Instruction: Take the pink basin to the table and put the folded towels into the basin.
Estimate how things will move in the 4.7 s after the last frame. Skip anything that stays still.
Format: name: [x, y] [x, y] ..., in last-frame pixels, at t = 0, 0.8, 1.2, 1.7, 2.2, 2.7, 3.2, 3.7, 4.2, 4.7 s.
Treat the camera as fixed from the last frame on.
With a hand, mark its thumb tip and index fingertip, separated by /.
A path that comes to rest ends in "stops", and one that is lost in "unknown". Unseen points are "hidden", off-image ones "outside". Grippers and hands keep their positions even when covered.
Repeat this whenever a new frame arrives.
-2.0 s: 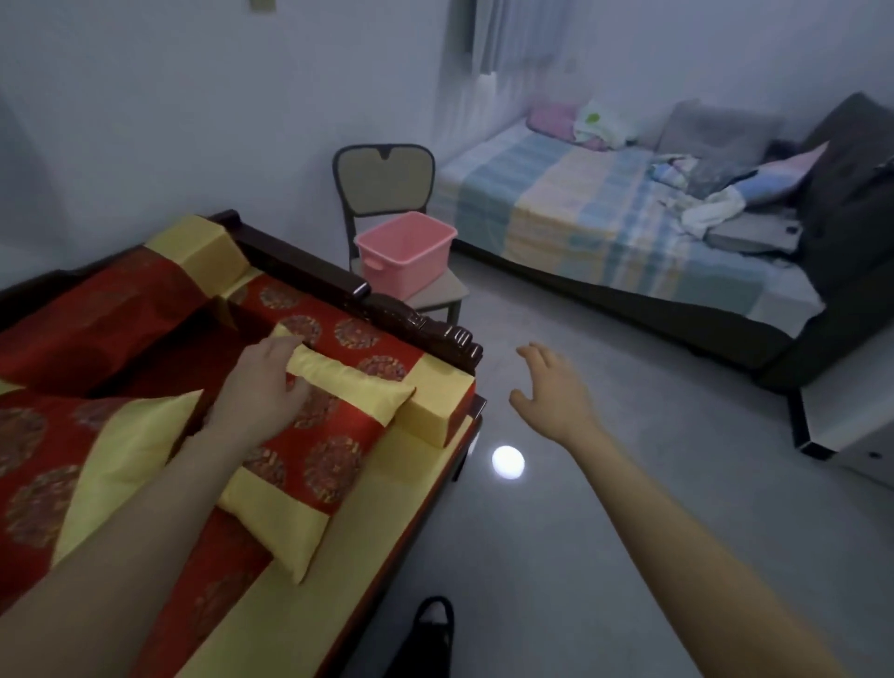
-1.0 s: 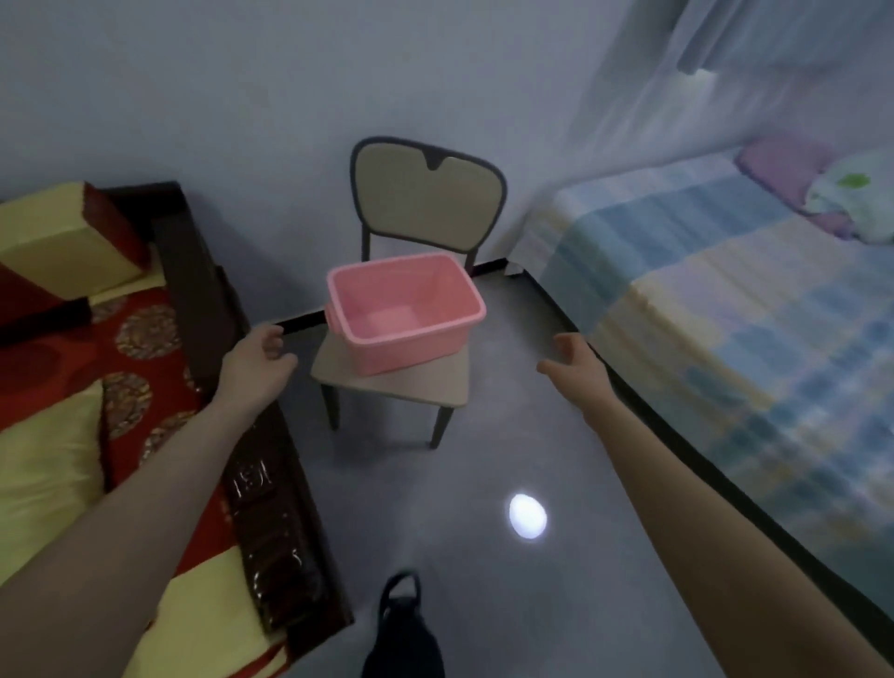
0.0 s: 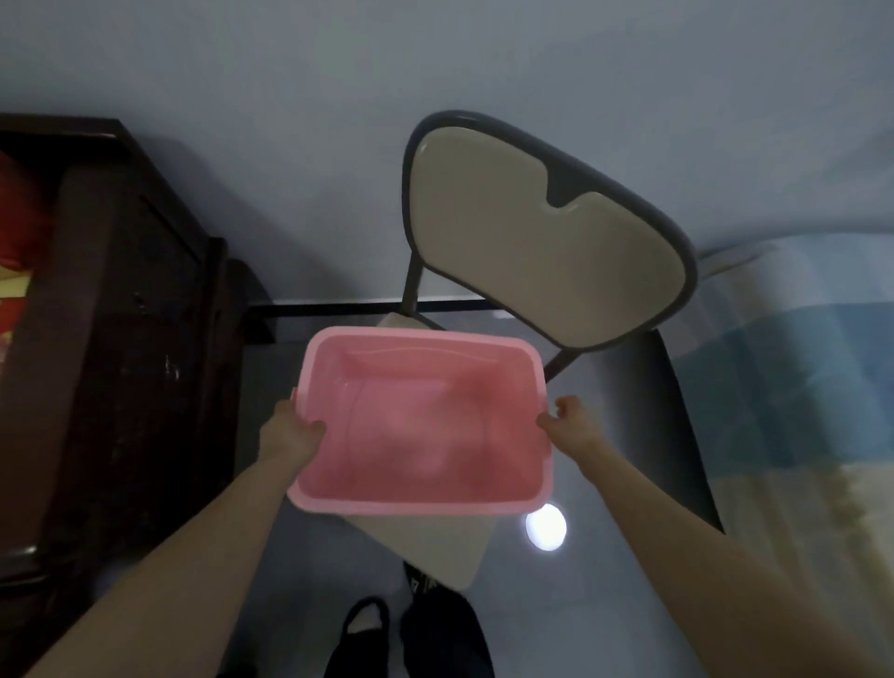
pink plastic basin: [422, 421] [234, 342] outside hidden hidden hidden hidden hidden hidden hidden
left hand: [316, 424]/[293, 410] outside unknown
right hand: [540, 417]/[558, 404] [413, 235]/[400, 253] outside unknown

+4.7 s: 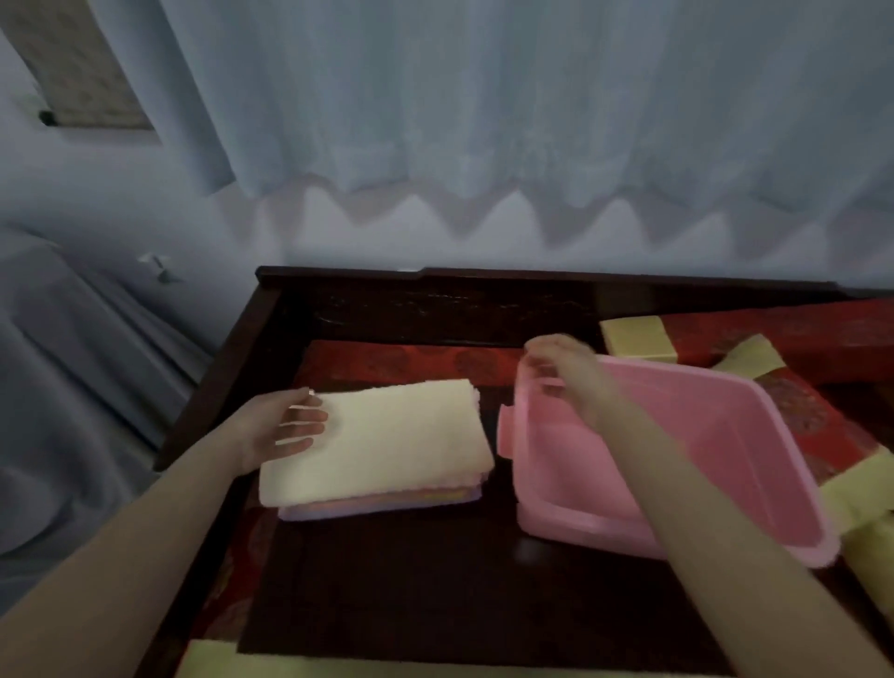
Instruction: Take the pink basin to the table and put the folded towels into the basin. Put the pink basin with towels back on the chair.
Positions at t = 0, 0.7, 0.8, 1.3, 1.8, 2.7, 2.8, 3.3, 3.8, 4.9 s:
pink plastic basin: [659, 459] [659, 459] [659, 459] [659, 459] [659, 459] [659, 459] [659, 459] [659, 459] [659, 459] [697, 480]
stack of folded towels: [380, 447] [366, 448] [365, 448] [318, 468] [358, 352] [644, 454] [638, 457] [624, 464] [622, 461] [692, 492]
left hand: [311, 392]/[325, 407] [299, 436]/[298, 449] [297, 438]/[305, 452] [248, 454]/[259, 460] [266, 336]/[286, 345] [600, 438]/[583, 451] [594, 442]/[573, 453] [558, 441]/[524, 416] [545, 420]/[543, 383] [578, 426]/[562, 437]
right hand: [528, 351]/[524, 346] [434, 423]/[462, 426] [430, 426]/[449, 432] [377, 452]/[393, 463] [450, 337]/[457, 341] [703, 446]/[703, 453] [696, 451]/[699, 457] [696, 460]/[687, 401] [701, 450]/[709, 409] [866, 477]/[858, 479]

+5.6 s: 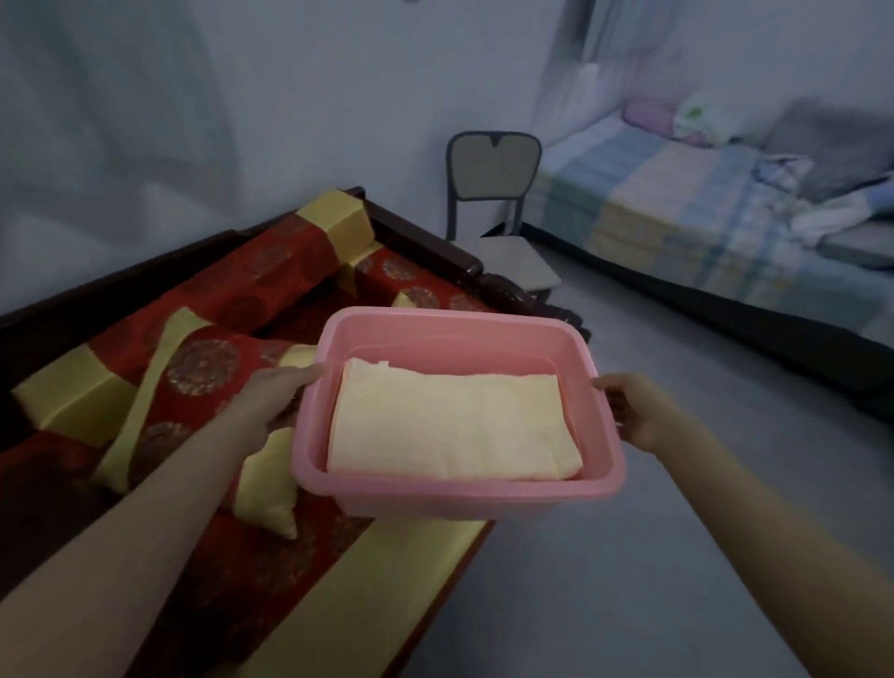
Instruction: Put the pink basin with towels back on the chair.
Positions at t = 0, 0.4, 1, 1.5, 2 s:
pink plastic basin: [457, 411] [593, 348] [649, 239] [622, 188] [542, 192]
stack of folded towels: [451, 424] [590, 358] [646, 246] [621, 195] [544, 195]
left hand: [328, 367]/[327, 380] [493, 309]/[485, 320] [582, 210]/[575, 220] [571, 182]/[569, 188] [504, 189]/[504, 195]
right hand: [588, 390]/[589, 393] [706, 337]/[706, 339] [726, 234]/[722, 239] [664, 178]/[668, 177] [578, 186]/[579, 184]

